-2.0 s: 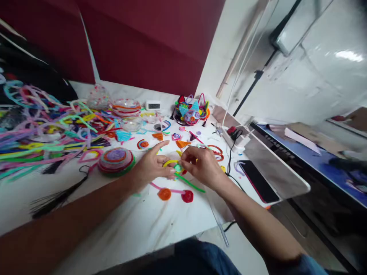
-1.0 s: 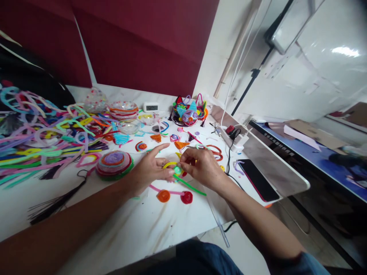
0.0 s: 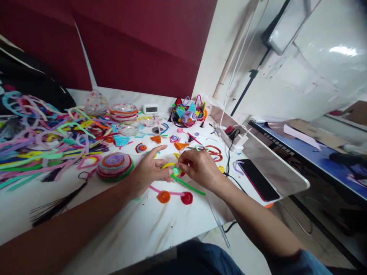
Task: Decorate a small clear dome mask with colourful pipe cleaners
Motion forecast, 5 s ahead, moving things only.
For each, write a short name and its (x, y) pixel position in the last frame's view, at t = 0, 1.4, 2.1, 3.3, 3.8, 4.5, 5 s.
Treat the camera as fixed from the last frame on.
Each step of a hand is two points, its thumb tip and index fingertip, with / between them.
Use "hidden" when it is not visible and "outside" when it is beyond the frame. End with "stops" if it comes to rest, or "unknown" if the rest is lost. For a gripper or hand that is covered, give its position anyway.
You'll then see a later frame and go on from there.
clear dome mask with pipe cleaner decorations: (174, 170) (171, 162) (173, 163) (171, 162) (170, 155) stops
green pipe cleaner: (189, 186) (183, 172) (184, 170) (180, 170) (178, 161) stops
left hand: (176, 171)/(166, 147) (171, 163)/(164, 146) (169, 161)/(164, 148) (166, 160)/(164, 148) (165, 158)/(164, 147) (163, 158)/(160, 154) (169, 162)/(162, 154)
right hand: (180, 166)/(180, 167) (179, 173)/(179, 171) (181, 170)/(180, 169) (178, 169)/(177, 168) (178, 161)/(179, 162) stops

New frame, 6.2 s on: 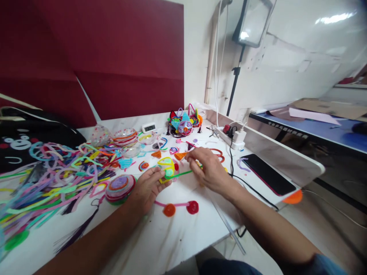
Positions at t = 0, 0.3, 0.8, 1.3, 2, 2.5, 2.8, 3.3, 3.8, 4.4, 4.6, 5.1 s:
clear dome mask with pipe cleaner decorations: (168, 169) (167, 168) (170, 171) (170, 174) (170, 175) (169, 175) (169, 175) (174, 175) (176, 183) (181, 179) (185, 181) (194, 176)
green pipe cleaner: (183, 173) (184, 171) (183, 178) (181, 181) (171, 181) (171, 181) (170, 182) (189, 194) (183, 217) (171, 217) (170, 215) (179, 208)
left hand: (166, 173)/(161, 171) (164, 172)/(161, 169) (168, 172)/(165, 167) (170, 175)/(166, 167) (169, 176)/(166, 166) (169, 176)/(165, 166) (170, 176)/(165, 166) (170, 175)/(169, 163) (173, 181)/(171, 165) (178, 176)/(171, 157) (182, 174)/(176, 154) (185, 165)/(181, 157)
right hand: (190, 160)/(185, 162) (207, 158)/(204, 160) (191, 182)/(182, 176) (177, 180)/(171, 176) (174, 179)/(171, 177) (173, 178)/(171, 178) (174, 179)/(168, 176) (177, 167)/(173, 157) (175, 183)/(166, 165) (182, 182)/(164, 155) (185, 182)/(168, 153) (202, 177)/(181, 145)

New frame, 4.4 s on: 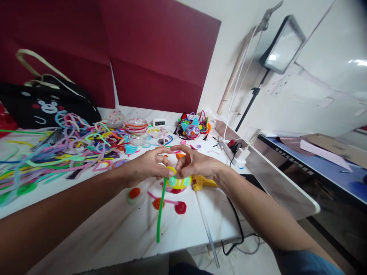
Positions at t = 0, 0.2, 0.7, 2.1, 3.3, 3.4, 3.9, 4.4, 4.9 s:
clear dome mask with pipe cleaner decorations: (178, 177) (181, 179) (191, 178) (187, 166) (182, 165) (182, 166) (185, 166) stops
green pipe cleaner: (161, 208) (160, 206) (170, 201) (165, 183) (152, 188) (149, 191) (157, 190) (165, 188) (174, 182)
left hand: (176, 173)/(174, 154) (181, 172)/(179, 153) (186, 165)/(184, 156) (184, 161)/(179, 152) (178, 165)/(179, 161) (176, 164)/(180, 161) (176, 165)/(181, 163) stops
right hand: (179, 179)/(169, 151) (182, 180)/(172, 150) (198, 180)/(186, 146) (194, 170)/(187, 145) (185, 171)/(183, 145) (185, 171)/(183, 146) (186, 171)/(186, 147) (185, 169)/(188, 147) (187, 168)/(190, 147)

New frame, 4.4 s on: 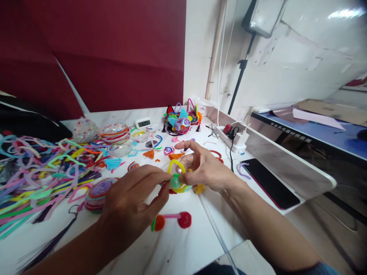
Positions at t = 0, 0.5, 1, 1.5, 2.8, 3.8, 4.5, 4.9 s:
clear dome mask with pipe cleaner decorations: (178, 178) (180, 176) (180, 176) (178, 179) (174, 185) (161, 160) (160, 161) (161, 163)
green pipe cleaner: (155, 219) (166, 206) (169, 207) (168, 208) (168, 223) (170, 185) (174, 184) (167, 172)
left hand: (165, 183)/(171, 179) (166, 183)/(173, 180) (166, 184)/(177, 180) (170, 178)/(172, 177) (173, 188)/(174, 180) (159, 161)/(158, 152) (162, 163)/(157, 157) (165, 165)/(161, 161)
right hand: (178, 182)/(177, 150) (180, 181)/(179, 150) (182, 180)/(180, 150) (180, 184)/(177, 153) (177, 191)/(171, 159) (176, 161)/(177, 154) (166, 175)/(167, 176) (171, 175)/(167, 177)

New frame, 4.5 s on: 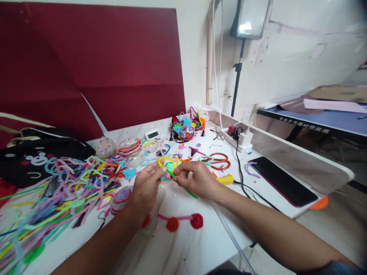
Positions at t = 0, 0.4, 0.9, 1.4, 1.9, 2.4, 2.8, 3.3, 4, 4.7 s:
clear dome mask with pipe cleaner decorations: (169, 167) (170, 169) (169, 168) (167, 167) (167, 166) (164, 165) (163, 165) (161, 164) (161, 165) (164, 168)
green pipe cleaner: (183, 186) (176, 176) (182, 183) (182, 181) (182, 181) (180, 180) (177, 179) (175, 177) (176, 178) (180, 181)
red-handled scissors: (212, 160) (212, 160) (212, 160) (212, 160) (212, 160) (205, 162) (204, 160) (207, 154) (189, 160) (179, 166)
left hand: (171, 168)/(166, 163) (173, 170)/(170, 167) (169, 168)/(166, 163) (167, 166)/(163, 162) (165, 165)/(161, 162) (163, 164)/(159, 162) (162, 165)/(159, 162) (161, 164)/(158, 160) (161, 164)/(159, 161) (163, 166)/(162, 164)
right hand: (176, 179)/(176, 180) (180, 179)/(176, 181) (191, 164)/(186, 166) (220, 182)/(214, 181) (219, 183)/(209, 178) (217, 163)/(211, 161) (215, 164)/(208, 155) (218, 159)/(211, 146) (197, 163)/(197, 156) (195, 161)/(191, 158)

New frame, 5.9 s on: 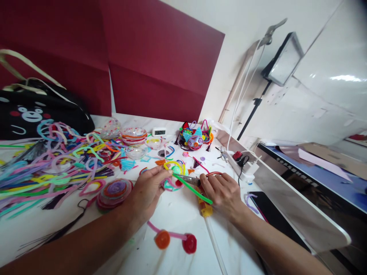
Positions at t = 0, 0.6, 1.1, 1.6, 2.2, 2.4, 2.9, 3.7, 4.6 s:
clear dome mask with pipe cleaner decorations: (174, 174) (176, 179) (175, 182) (174, 182) (173, 183) (172, 184) stops
green pipe cleaner: (192, 189) (195, 181) (196, 180) (195, 180) (194, 180) (192, 179) (194, 180) stops
red-handled scissors: (199, 182) (199, 186) (197, 187) (196, 187) (195, 187) (195, 187) (195, 189) stops
right hand: (201, 182)/(201, 178) (202, 185)/(205, 190) (202, 188)/(205, 194) (202, 189)/(204, 194) (201, 187)/(203, 194) (202, 187)/(202, 193) (199, 189)/(202, 193) (200, 190)/(203, 193) (196, 193)/(201, 194)

